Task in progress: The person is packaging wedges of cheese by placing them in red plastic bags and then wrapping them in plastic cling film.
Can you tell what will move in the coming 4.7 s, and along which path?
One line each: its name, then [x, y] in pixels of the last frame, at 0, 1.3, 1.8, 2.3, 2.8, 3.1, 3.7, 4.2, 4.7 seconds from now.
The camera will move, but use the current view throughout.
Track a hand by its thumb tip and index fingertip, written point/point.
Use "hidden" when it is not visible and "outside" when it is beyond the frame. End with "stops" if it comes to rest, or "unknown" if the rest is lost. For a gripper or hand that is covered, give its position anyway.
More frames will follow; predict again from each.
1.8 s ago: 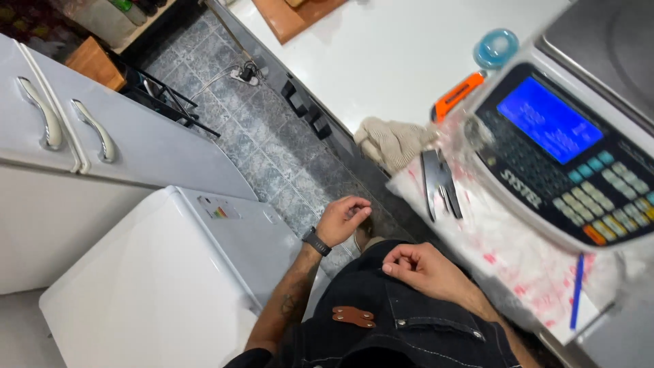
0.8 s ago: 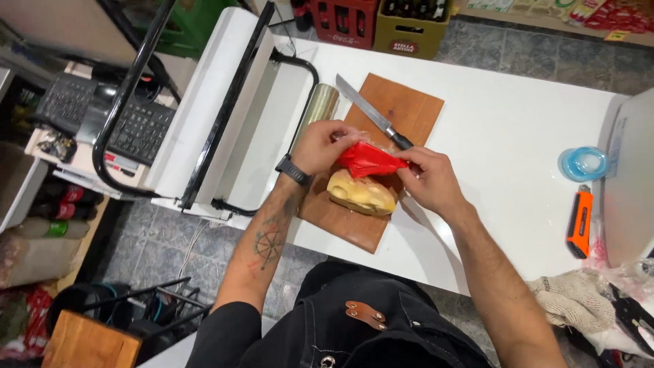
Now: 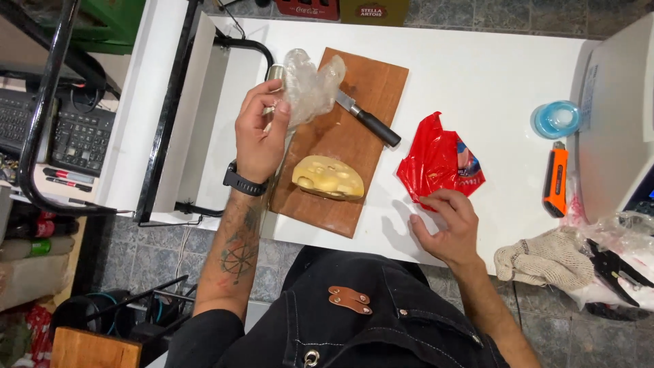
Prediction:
yellow cheese wedge with holes: [328, 178] [328, 178] [328, 178] [328, 178] [328, 178] [328, 178] [328, 178] [328, 178] [328, 145]
red plastic cheese bag: [439, 164] [442, 161] [436, 207] [379, 198] [343, 211] [338, 209] [334, 206] [339, 206] [303, 209]
crumpled clear plastic film: [309, 86] [333, 90] stops
left hand: [283, 101]/[284, 108] [323, 226]/[318, 219] [415, 218]/[413, 189] [349, 168]/[356, 166] [313, 182]/[330, 179] [306, 182]/[324, 178] [296, 180]/[312, 176] [349, 233]/[319, 204] [281, 194]/[266, 180]
right hand: [414, 211]/[423, 200] [420, 212]/[414, 184] [441, 214]/[437, 203] [437, 161]/[426, 149] [387, 208]/[373, 191] [373, 202]/[356, 189] [374, 206]/[364, 178] [358, 211]/[361, 180] [324, 190]/[360, 115]

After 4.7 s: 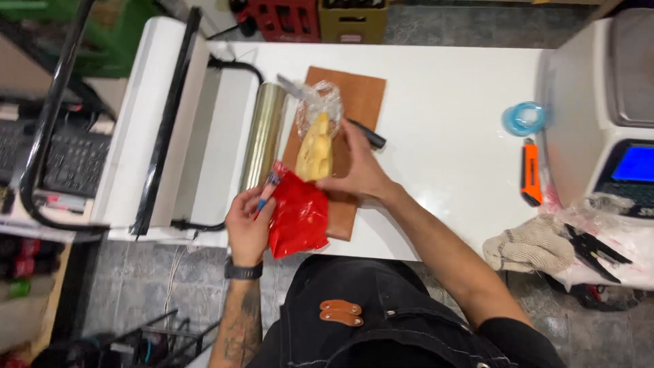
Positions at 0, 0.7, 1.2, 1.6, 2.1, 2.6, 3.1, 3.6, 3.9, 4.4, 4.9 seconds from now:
yellow cheese wedge with holes: [315, 151] [320, 170] [352, 146] [347, 156] [369, 164] [444, 161] [311, 204] [313, 209] [366, 194] [381, 178] [311, 201]
red plastic cheese bag: [296, 214] [281, 221] [314, 209] [306, 209] [306, 209] [306, 209] [278, 214] [290, 199] [307, 196] [301, 198] [286, 214]
crumpled clear plastic film: [320, 103] [320, 103] [320, 103] [311, 99] [297, 93] [324, 86] stops
left hand: [274, 201]/[259, 189] [269, 205]/[256, 204] [313, 194]/[297, 166] [322, 167]/[323, 140] [294, 87]/[287, 81] [289, 149]/[275, 131] [291, 176]/[296, 163] [298, 178]/[286, 150] [296, 165]/[289, 159] [295, 158]/[301, 161] [282, 186]/[296, 156]
right hand: [315, 192]/[342, 121] [315, 209]/[329, 138] [383, 161]/[393, 109] [387, 168]/[384, 124] [416, 169]/[402, 140] [481, 165]/[451, 132] [310, 252]/[313, 179] [310, 245]/[310, 186] [366, 238]/[400, 170] [361, 222]/[412, 155] [311, 236]/[307, 187]

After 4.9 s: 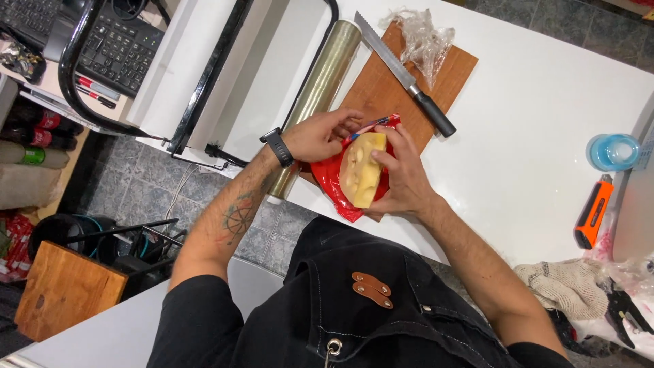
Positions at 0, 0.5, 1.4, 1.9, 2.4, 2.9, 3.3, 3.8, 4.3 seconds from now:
yellow cheese wedge with holes: [362, 169] [362, 175] [362, 205] [370, 204] [363, 190] [351, 189] [348, 178] [349, 178] [463, 200]
red plastic cheese bag: [332, 174] [334, 172] [360, 184] [367, 181] [352, 167] [344, 169] [321, 149] [330, 134] [364, 144]
left hand: [337, 142]/[363, 114] [363, 116]/[365, 115] [365, 225]/[329, 176] [362, 217]/[366, 160] [351, 204]/[357, 142] [333, 159]/[342, 162] [313, 102]/[328, 116] [313, 83]/[315, 68] [323, 103]/[343, 94]
right hand: [351, 205]/[371, 155] [355, 209]/[374, 166] [364, 229]/[376, 160] [368, 217]/[380, 164] [373, 200]/[375, 188] [354, 211]/[359, 166] [344, 207]/[364, 182] [339, 198]/[359, 178] [461, 209]/[507, 203]

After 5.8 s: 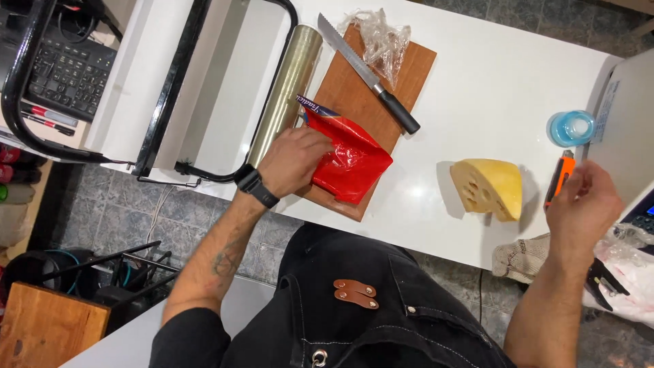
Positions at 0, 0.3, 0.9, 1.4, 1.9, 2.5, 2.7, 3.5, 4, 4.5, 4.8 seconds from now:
yellow cheese wedge with holes: [487, 188] [487, 188] [487, 188] [487, 188] [511, 229] [499, 217] [491, 209] [369, 182] [368, 180] [320, 180] [295, 148]
red plastic cheese bag: [347, 155] [342, 156] [342, 155] [338, 162] [342, 160] [340, 161] [336, 158] [336, 154] [334, 170] [344, 135] [342, 146]
orange box cutter: [560, 179] [557, 177] [452, 206] [410, 208] [397, 216] stops
left hand: [320, 163]/[333, 150] [311, 136]/[314, 125] [304, 163]/[297, 143] [319, 127]/[336, 108] [336, 108]/[340, 106] [328, 109]/[329, 115] [319, 105]/[322, 114] [276, 188]/[314, 188] [350, 220]/[340, 135] [351, 227]/[321, 148] [330, 207]/[288, 140]
right hand: [582, 173]/[573, 168] [546, 190]/[561, 187] [451, 212]/[457, 195] [406, 218]/[421, 203] [498, 234]/[564, 224] [489, 214]/[507, 183] [489, 209]/[482, 174] [369, 159]/[348, 149] [369, 169]/[348, 151] [345, 184]/[320, 160] [344, 232]/[354, 227]

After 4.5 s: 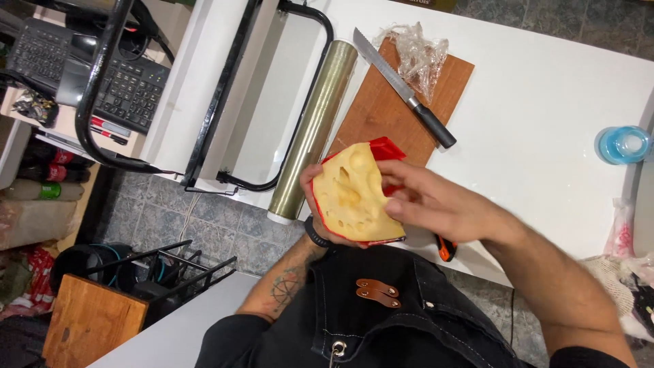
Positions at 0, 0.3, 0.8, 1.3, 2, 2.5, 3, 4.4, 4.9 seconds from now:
yellow cheese wedge with holes: [354, 194] [304, 170] [337, 175] [313, 186] [327, 181] [349, 195] [391, 192] [397, 181] [395, 181]
red plastic cheese bag: [382, 153] [378, 163] [394, 165] [383, 172] [387, 185] [397, 174] [399, 170] [396, 151] [398, 149]
orange box cutter: [445, 246] [445, 246] [445, 246] [445, 246] [445, 246] [445, 246] [445, 246] [448, 242] [422, 191]
left hand: [384, 243]/[357, 164] [365, 223]/[324, 155] [356, 208]/[323, 156] [364, 213]/[330, 160] [374, 198]/[354, 170] [372, 247]/[342, 164] [379, 224]/[356, 152] [365, 144]/[368, 137] [380, 146]/[360, 117]
right hand: [384, 205]/[357, 178] [379, 250]/[391, 246] [374, 213]/[378, 204] [386, 193]/[410, 175] [375, 200]/[380, 163] [373, 240]/[357, 232] [378, 224]/[369, 213] [437, 251]/[436, 250] [400, 214]/[398, 177]

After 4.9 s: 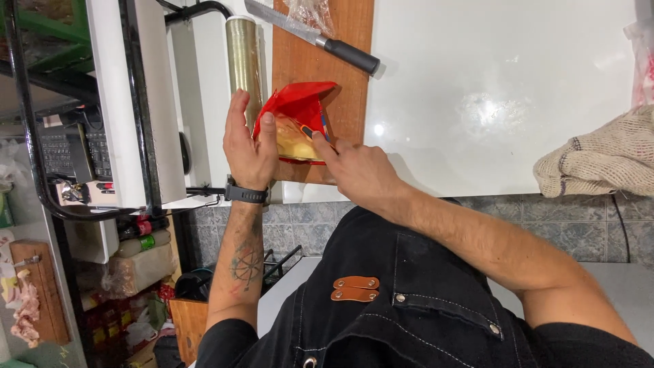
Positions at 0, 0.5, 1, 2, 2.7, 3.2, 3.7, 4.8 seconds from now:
yellow cheese wedge with holes: [293, 141] [278, 143] [292, 145] [290, 147] [276, 138] [305, 129] [329, 145] [332, 145]
red plastic cheese bag: [297, 106] [293, 108] [300, 109] [293, 115] [282, 175] [289, 154] [305, 156] [309, 168]
orange box cutter: [319, 140] [318, 136] [327, 141] [334, 100] [383, 137] [356, 148] [370, 170] [345, 170]
left hand: [267, 114]/[246, 93] [303, 142]/[265, 108] [310, 138]/[270, 107] [304, 140]/[249, 120] [290, 163]/[299, 114] [282, 58]/[296, 52] [286, 152]/[278, 134] [309, 149]/[331, 123]
right hand: [340, 167]/[318, 132] [324, 163]/[301, 124] [344, 170]/[328, 145] [317, 128]/[336, 113] [353, 155]/[383, 153] [333, 150]/[352, 154] [360, 181]/[375, 166] [356, 182]/[335, 160]

